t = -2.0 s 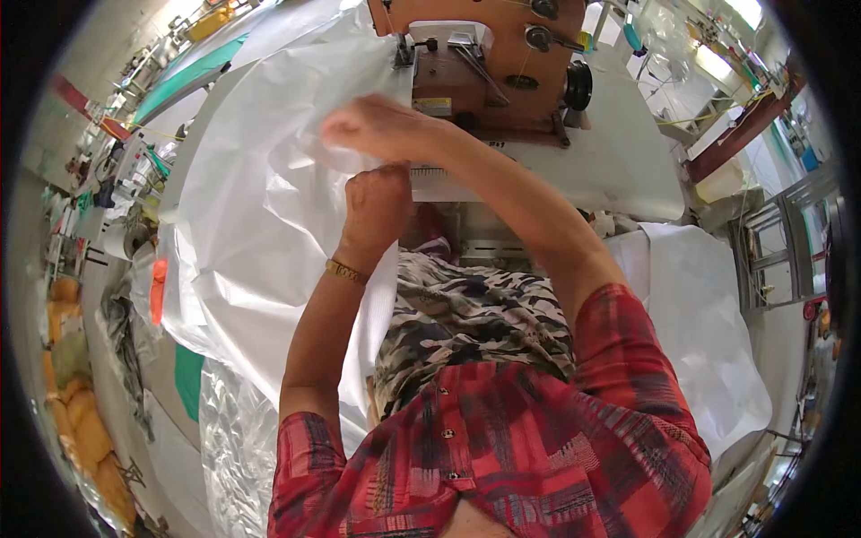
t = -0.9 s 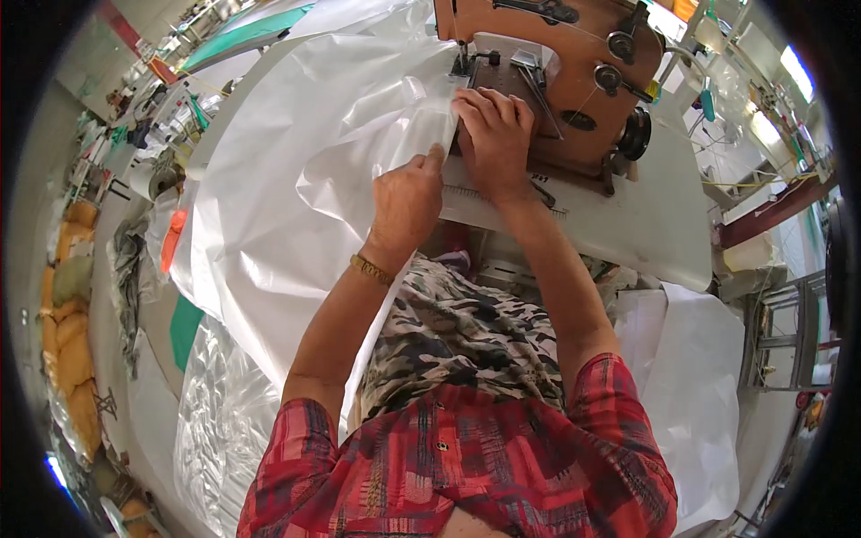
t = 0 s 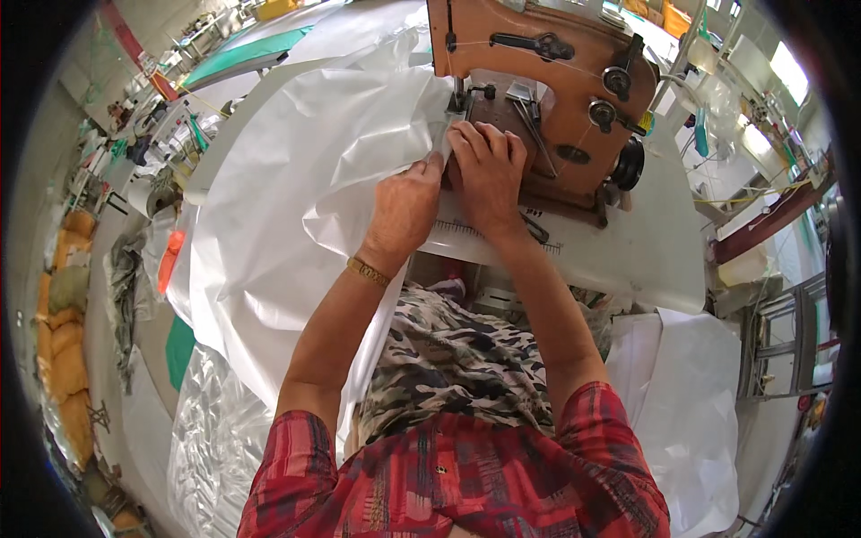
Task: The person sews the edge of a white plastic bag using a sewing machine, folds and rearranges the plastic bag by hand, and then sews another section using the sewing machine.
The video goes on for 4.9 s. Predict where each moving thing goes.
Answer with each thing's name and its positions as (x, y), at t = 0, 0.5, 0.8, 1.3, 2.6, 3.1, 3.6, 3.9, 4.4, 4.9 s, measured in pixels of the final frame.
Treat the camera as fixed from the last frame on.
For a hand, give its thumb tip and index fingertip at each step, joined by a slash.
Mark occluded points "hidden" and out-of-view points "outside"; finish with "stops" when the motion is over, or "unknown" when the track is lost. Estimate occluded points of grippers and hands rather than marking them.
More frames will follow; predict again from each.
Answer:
large white plastic bag: (303, 204) (301, 203) (301, 204) (301, 206) (334, 227) (351, 219) (332, 248) (348, 279) (307, 290) (306, 284)
left hand: (427, 180)/(437, 155) (431, 176)/(434, 157) (432, 170)/(436, 155) (438, 162)/(441, 150) (330, 160)/(311, 153) (327, 153)/(314, 154) (266, 217)/(260, 221) (305, 292)/(300, 292) (436, 434)/(443, 416) (272, 319)/(261, 297)
right hand: (456, 162)/(453, 133) (458, 159)/(457, 131) (456, 161)/(455, 132) (457, 157)/(457, 130) outside outside outside (459, 234)/(462, 222) (340, 318)/(345, 304) (375, 329)/(366, 311)

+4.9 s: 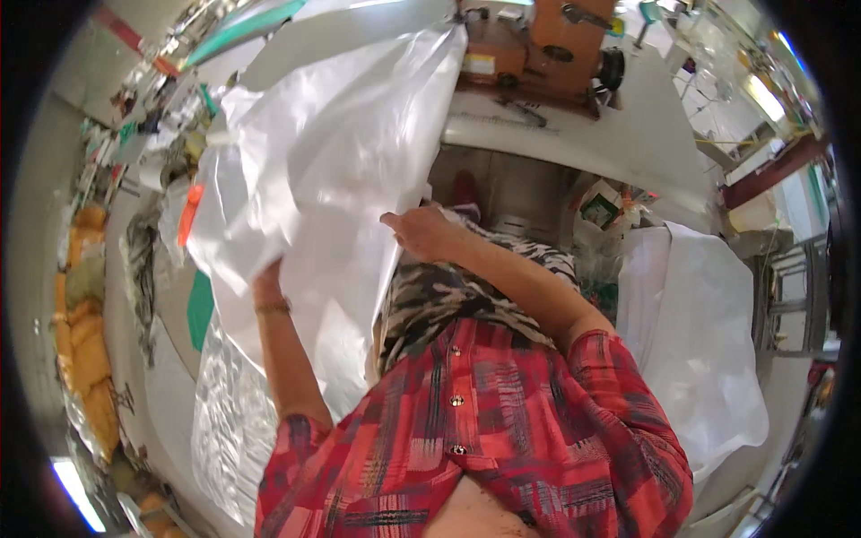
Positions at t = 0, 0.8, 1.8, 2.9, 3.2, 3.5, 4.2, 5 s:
large white plastic bag: (330, 188) (378, 221) (362, 269) (394, 249) (386, 208) (383, 187) (396, 185) (384, 186)
left hand: (296, 227)/(285, 210) (280, 198)/(307, 194) (396, 340)/(392, 318) (360, 385)/(364, 361) (413, 272)/(421, 249) (407, 200)/(399, 172) (396, 176)/(386, 167) (364, 92)/(374, 96)
right hand: (395, 225)/(387, 209) (495, 296)/(482, 269) (486, 287)/(480, 272) (551, 296)/(544, 275) (434, 224)/(448, 215) (387, 214)/(387, 215) (366, 225)/(373, 221) (436, 90)/(438, 94)

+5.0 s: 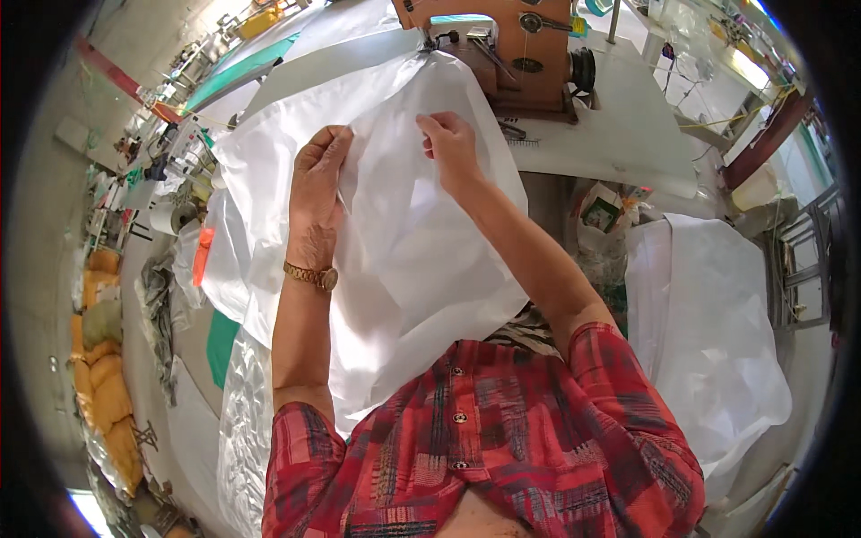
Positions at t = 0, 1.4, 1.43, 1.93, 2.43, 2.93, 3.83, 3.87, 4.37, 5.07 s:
large white plastic bag: (377, 215) (389, 219) (388, 220) (386, 230) (376, 240) (379, 242) (382, 223) (380, 219) (373, 222) (369, 209)
left hand: (345, 130)/(354, 133) (326, 98)/(335, 102) (322, 101)/(331, 106) (327, 134)/(335, 142) (407, 178)/(398, 164) (390, 196)/(396, 175) (347, 184)/(348, 157) (350, 186)/(349, 160) (348, 106)/(340, 118) (421, 189)/(427, 191)
right hand: (416, 119)/(419, 122) (366, 170)/(380, 174) (363, 175)/(374, 180) (439, 220)/(430, 223) (474, 176)/(429, 173) (420, 170)/(399, 166) (433, 168)/(426, 175) (433, 168)/(427, 175) (420, 170)/(418, 182) (428, 191)/(437, 190)

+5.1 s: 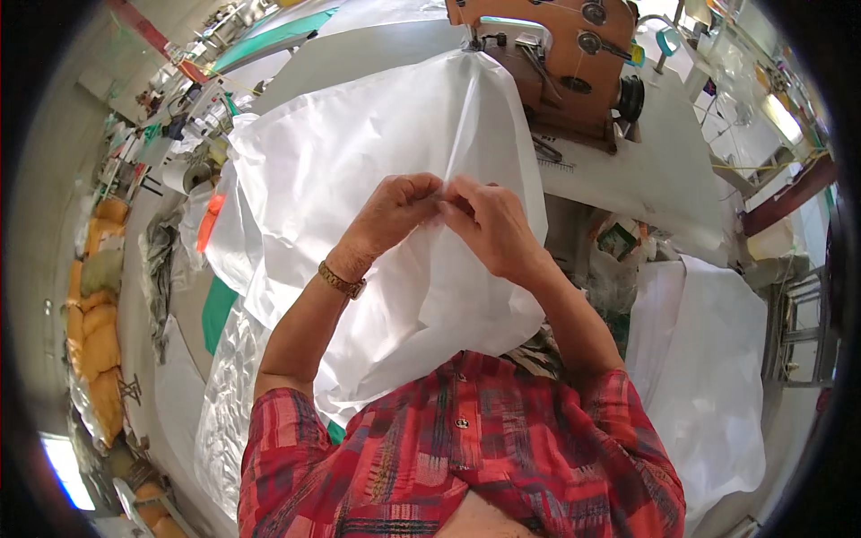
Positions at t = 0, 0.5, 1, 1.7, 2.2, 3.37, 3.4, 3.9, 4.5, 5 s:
large white plastic bag: (383, 215) (356, 215) (355, 214) (360, 211) (363, 222) (356, 233) (359, 222) (306, 174) (320, 179) (278, 123)
left hand: (441, 201)/(446, 203) (454, 199)/(451, 210) (450, 177)/(434, 193) (457, 179)/(451, 184) (448, 172)/(445, 180) (387, 138)/(385, 139) (386, 128)/(385, 129) (372, 177)/(386, 162) (417, 213)/(426, 192) (371, 168)/(386, 153)
right hand: (448, 206)/(457, 206) (455, 214)/(462, 215) (459, 211)/(459, 199) (538, 208)/(555, 185) (465, 212)/(475, 218) (419, 196)/(427, 186) (399, 197)/(408, 179) (348, 178)/(361, 159) (399, 202)/(406, 189) (375, 115)/(382, 102)

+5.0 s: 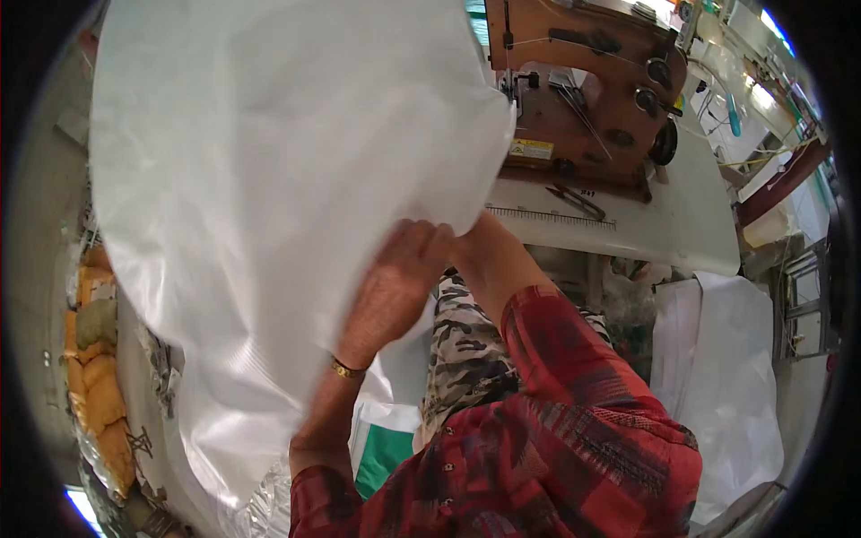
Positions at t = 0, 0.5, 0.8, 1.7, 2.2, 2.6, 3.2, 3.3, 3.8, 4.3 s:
large white plastic bag: (289, 188) (322, 215) (344, 227) (356, 279) (358, 289) (355, 286) (358, 288) (358, 291) (366, 289) (354, 270)
left hand: (424, 253)/(441, 236) (424, 271)/(432, 253) (448, 279)/(460, 261) (450, 272)/(453, 238) (462, 248)/(453, 240) (445, 248)/(446, 233) (475, 252)/(475, 231) (499, 254)/(496, 232) (497, 262)/(503, 245) (494, 267)/(500, 246)
right hand: (397, 167)/(403, 150) (423, 232)/(421, 218) (441, 258)/(420, 243) (488, 163)/(486, 154) (503, 147)/(495, 140) (499, 137)/(497, 130) (490, 134)/(489, 126) (492, 132)/(490, 122) (501, 130)/(505, 106) (509, 130)/(514, 109)

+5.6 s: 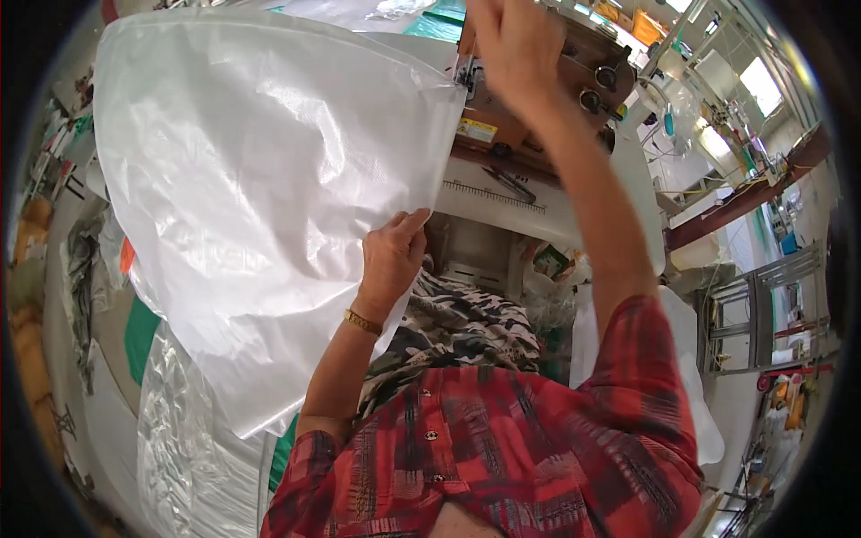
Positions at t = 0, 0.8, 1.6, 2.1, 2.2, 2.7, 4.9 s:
large white plastic bag: (276, 195) (308, 156) (292, 210) (285, 251) (290, 260) (333, 280) (347, 266)
left hand: (424, 229)/(431, 210) (443, 161)/(447, 150) (395, 306)/(380, 278) (273, 335)/(277, 335) (247, 320)/(252, 317) (221, 276)/(225, 274) (387, 350)/(389, 348)
right hand: (472, 5)/(492, 6) (458, 150)/(458, 164) (461, 168)/(460, 182) (391, 314)/(405, 306) (381, 325)/(389, 306) (522, 353)/(523, 360) (423, 379)/(430, 379)

